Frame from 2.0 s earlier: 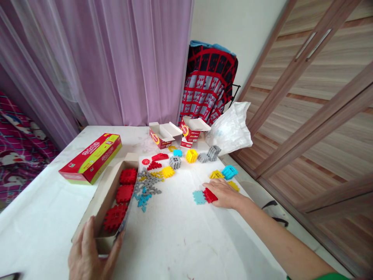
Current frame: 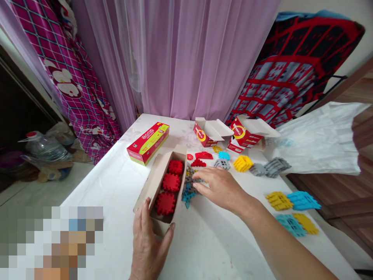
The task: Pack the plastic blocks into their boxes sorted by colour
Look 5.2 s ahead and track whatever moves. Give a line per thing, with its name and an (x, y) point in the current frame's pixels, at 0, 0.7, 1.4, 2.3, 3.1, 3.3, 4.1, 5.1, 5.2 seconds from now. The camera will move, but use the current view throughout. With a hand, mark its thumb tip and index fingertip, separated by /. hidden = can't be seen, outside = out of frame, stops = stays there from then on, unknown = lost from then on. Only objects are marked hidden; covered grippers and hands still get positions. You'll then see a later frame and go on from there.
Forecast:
red triangular blocks: (198, 163) (197, 161) (200, 160) (172, 181) (177, 170) (176, 171) (170, 184) stops
right hand: (196, 183)/(194, 182) (201, 163)/(198, 159) (203, 164)/(198, 159) (179, 182)/(166, 181) (183, 172)/(172, 170) (182, 170)/(171, 169) (173, 181)/(170, 181) (188, 171)/(183, 176) (196, 159)/(192, 162)

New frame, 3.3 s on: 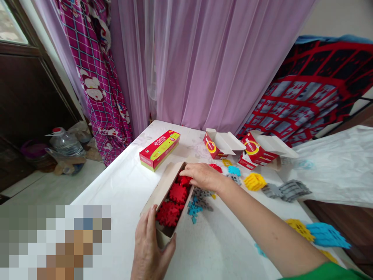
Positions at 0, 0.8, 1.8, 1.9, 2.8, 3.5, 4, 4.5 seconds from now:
red triangular blocks: (185, 180) (178, 193) stops
small round red piece: (200, 167) (200, 167) (200, 167) (200, 167) (201, 165) (187, 176) stops
red curved flat block: (216, 168) (216, 168) (216, 168) (216, 168) (216, 168) (216, 168) (211, 166) (214, 158)
right hand: (191, 181)/(180, 178) (182, 191)/(178, 191) (197, 183)/(192, 186) (207, 171)/(201, 173) (201, 169)/(201, 163) (189, 176)/(187, 169) (217, 172)/(210, 164) (217, 164)/(214, 156)

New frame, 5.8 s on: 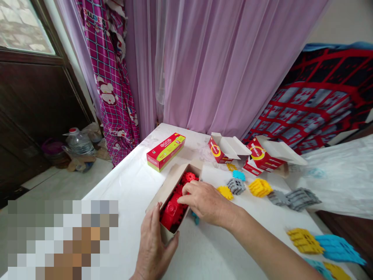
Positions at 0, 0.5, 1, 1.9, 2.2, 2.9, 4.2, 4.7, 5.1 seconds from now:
long blue cardboard box: (178, 202) (177, 202) (176, 198) (165, 214) (165, 209) (165, 210) (169, 215) (167, 212) (170, 212)
red curved flat block: (174, 208) (171, 229) (171, 229) (171, 229) (171, 229) (171, 229) (171, 229) (171, 229) hidden
left hand: (170, 228)/(157, 206) (152, 240)/(132, 217) unknown
right hand: (186, 203)/(182, 206) (205, 160)/(201, 159) (201, 161)/(198, 166) (196, 192)/(189, 184) (196, 194)/(187, 181) (198, 185)/(195, 173) (206, 190)/(198, 185) (198, 187)/(189, 176) (203, 194)/(189, 178)

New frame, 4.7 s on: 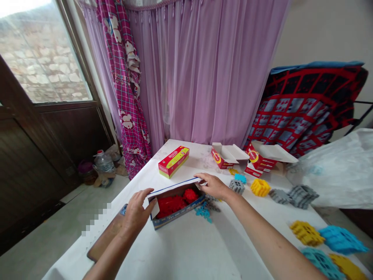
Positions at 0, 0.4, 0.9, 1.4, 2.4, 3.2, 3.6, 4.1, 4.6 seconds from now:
long blue cardboard box: (177, 204) (178, 203) (178, 203) (178, 203) (177, 178) (177, 149) (173, 150) stops
red carton with white inside: (226, 157) (226, 157) (226, 157) (226, 157) (226, 157) (226, 157) (226, 157) (226, 154) (217, 149)
left hand: (152, 198)/(152, 190) (156, 213)/(157, 200) (155, 213)/(157, 200) (154, 217)/(162, 205) (164, 184)/(164, 168) (174, 155)/(168, 145) (202, 160)/(202, 152) (229, 160)/(226, 155) (220, 153)/(216, 152)
right hand: (200, 185)/(192, 177) (205, 191)/(192, 178) (200, 194)/(193, 185) (201, 196)/(192, 188) (224, 217)/(216, 207) (228, 225)/(222, 216) (251, 219)/(245, 210) (257, 216)/(251, 211) (249, 220)/(241, 215)

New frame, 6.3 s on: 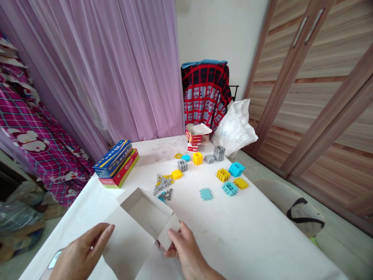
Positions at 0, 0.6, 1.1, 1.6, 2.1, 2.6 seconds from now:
red carton with white inside: (149, 218) (153, 192) (155, 190) (159, 188) (159, 192) (156, 188)
left hand: (112, 233)/(112, 230) (148, 199)/(140, 193) (146, 186)/(140, 183) (146, 190)/(141, 183) (153, 199)/(145, 187) (159, 210)/(165, 205)
right hand: (167, 229)/(167, 227) (161, 207)/(161, 209) (174, 214)/(174, 218) (171, 185)/(171, 181) (171, 193)/(167, 198) (170, 193)/(166, 198)

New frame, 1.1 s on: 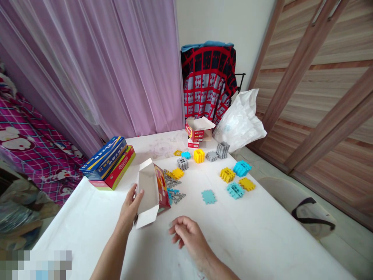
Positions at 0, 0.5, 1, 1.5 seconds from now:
left hand: (141, 189)/(135, 185) (141, 195)/(135, 186) (149, 205)/(140, 190) (156, 218)/(162, 211)
right hand: (172, 223)/(172, 226) (169, 189)/(169, 183) (169, 197)/(164, 203) (168, 197)/(164, 203)

